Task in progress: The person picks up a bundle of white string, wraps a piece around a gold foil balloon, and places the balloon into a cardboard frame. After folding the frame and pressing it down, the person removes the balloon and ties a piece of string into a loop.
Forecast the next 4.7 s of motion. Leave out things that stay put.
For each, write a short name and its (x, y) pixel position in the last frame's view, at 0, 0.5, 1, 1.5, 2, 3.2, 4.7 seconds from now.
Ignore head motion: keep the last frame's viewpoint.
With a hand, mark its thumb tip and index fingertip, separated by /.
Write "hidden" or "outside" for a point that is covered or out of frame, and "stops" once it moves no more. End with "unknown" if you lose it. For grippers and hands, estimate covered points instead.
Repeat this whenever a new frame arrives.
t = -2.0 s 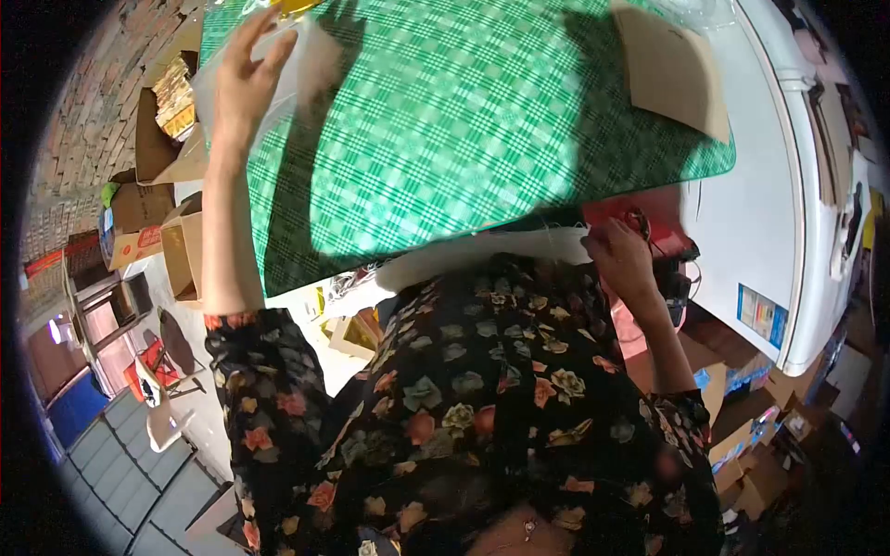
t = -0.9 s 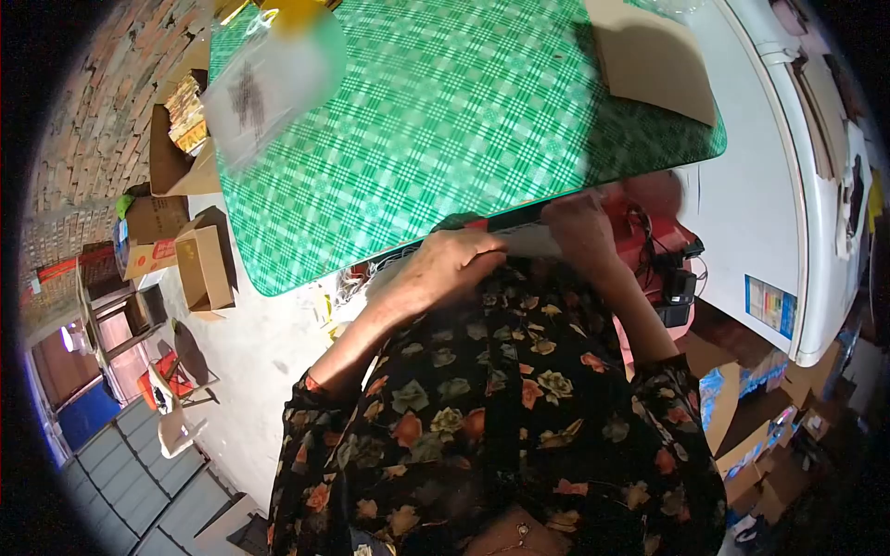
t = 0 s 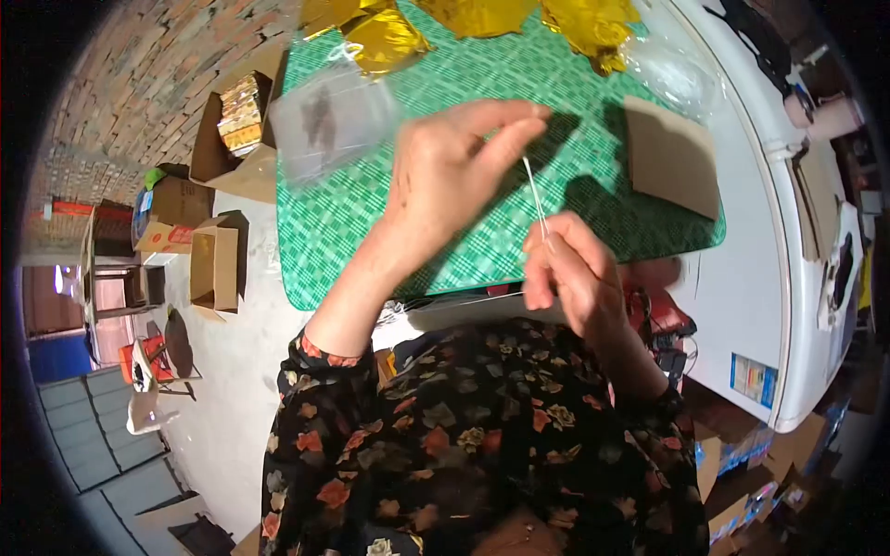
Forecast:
piece of white string: (535, 199) (532, 188) (542, 201) (536, 183) (524, 200) (505, 191) (334, 50)
left hand: (535, 139)/(540, 128) (535, 208)/(545, 188) (533, 215)/(550, 186) (525, 205)/(541, 171) (515, 212)/(527, 189) (500, 202)/(516, 179) (326, 58)/(321, 53)
right hand: (552, 235)/(530, 243) (533, 249)/(526, 252) (603, 138)/(588, 161) (520, 192)/(516, 197) (537, 177)/(536, 179) (498, 247)/(492, 249) (517, 318)/(513, 299)

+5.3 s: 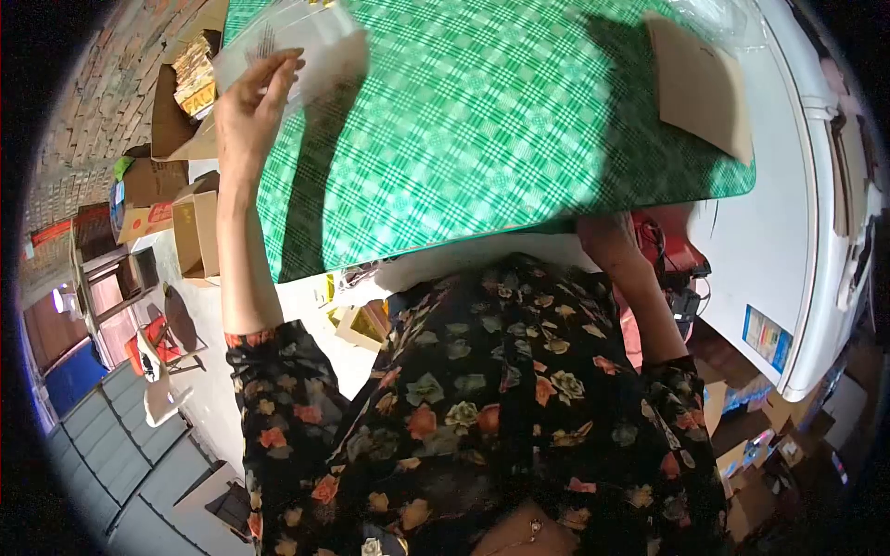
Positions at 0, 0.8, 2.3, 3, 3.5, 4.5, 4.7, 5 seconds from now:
piece of white string: hidden (649, 201) (535, 98) (562, 140) (539, 139) (532, 148) (547, 178) (547, 169)
left hand: (288, 63)/(293, 52) (598, 251)/(597, 249) (554, 91)/(565, 63) (568, 176)/(582, 142) (534, 158)/(545, 130) (529, 170)/(541, 141) (537, 195)/(555, 165) (534, 186)/(551, 159)
right hand: (583, 219)/(581, 210) (678, 166)/(683, 157) (526, 193)/(519, 192) (536, 129)/(527, 121) (553, 187)/(530, 200) (514, 236)/(515, 238) (565, 159)/(553, 147) (556, 176)/(543, 166)

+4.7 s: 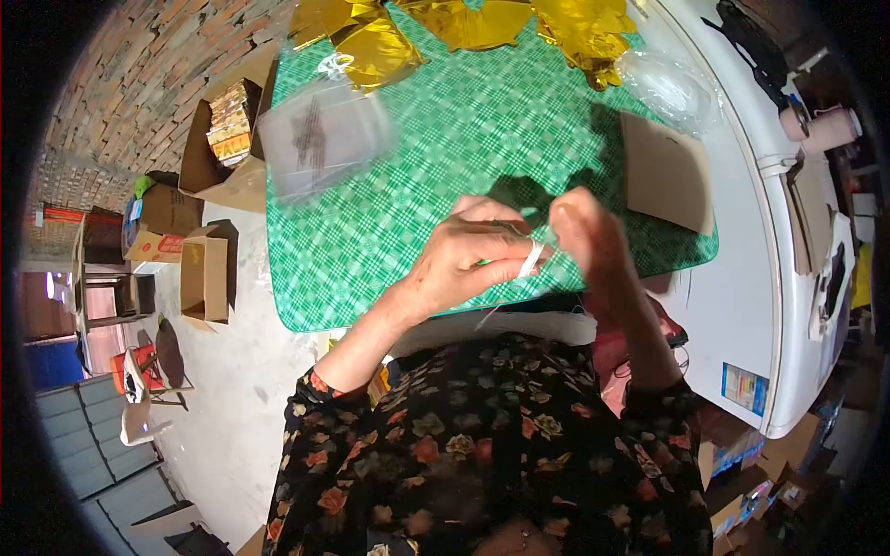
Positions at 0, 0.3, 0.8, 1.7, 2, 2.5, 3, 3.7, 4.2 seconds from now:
piece of white string: (531, 260) (531, 253) (536, 256) (500, 230) (503, 248) (454, 218) hidden hidden hidden
left hand: (523, 273)/(536, 251) (522, 266)/(534, 246) (524, 269)/(541, 255) (496, 244)/(512, 237) (493, 243)/(494, 230) (446, 207)/(445, 204) (327, 59)/(316, 41) (355, 189)/(361, 173) (562, 324)/(569, 308)
right hand: (545, 246)/(537, 237) (537, 258)/(528, 251) (540, 245)/(533, 244) (517, 242)/(510, 248) (526, 232)/(516, 252) (485, 293)/(478, 307) (568, 309)/(569, 308) (598, 301)/(597, 293) (780, 306)/(770, 295)

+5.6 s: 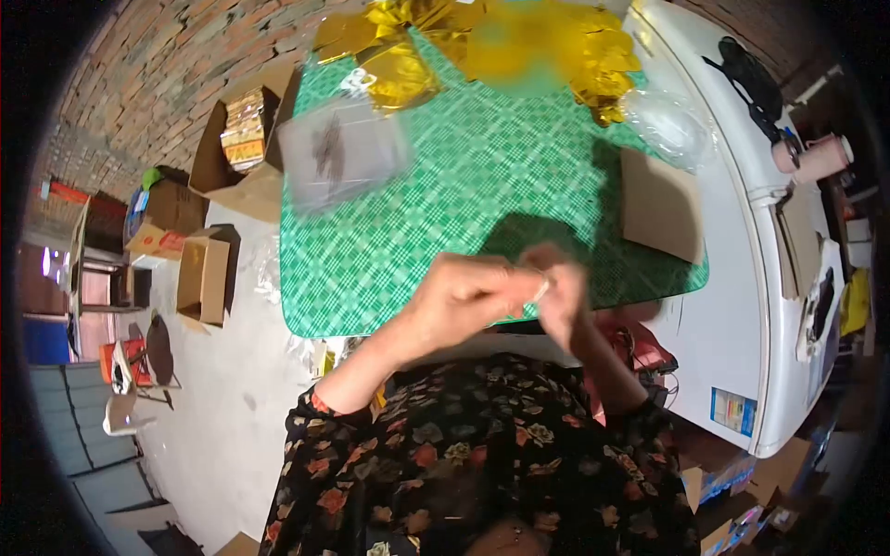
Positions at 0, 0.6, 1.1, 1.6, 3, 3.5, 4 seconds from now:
piece of white string: (541, 291) (482, 244) (490, 260) (487, 247) (501, 272) (508, 258) (501, 254)
left hand: (522, 295)/(540, 283) (483, 248)/(489, 238) (484, 263)/(492, 250) (480, 253)/(488, 239) (491, 272)/(502, 258) (496, 271)/(507, 253) (489, 259)/(503, 259)
right hand: (532, 265)/(526, 265) (479, 324)/(479, 326) (510, 253)/(506, 266) (480, 260)/(472, 266) (512, 249)/(506, 256) (495, 277)/(488, 281) (497, 272)/(494, 266)

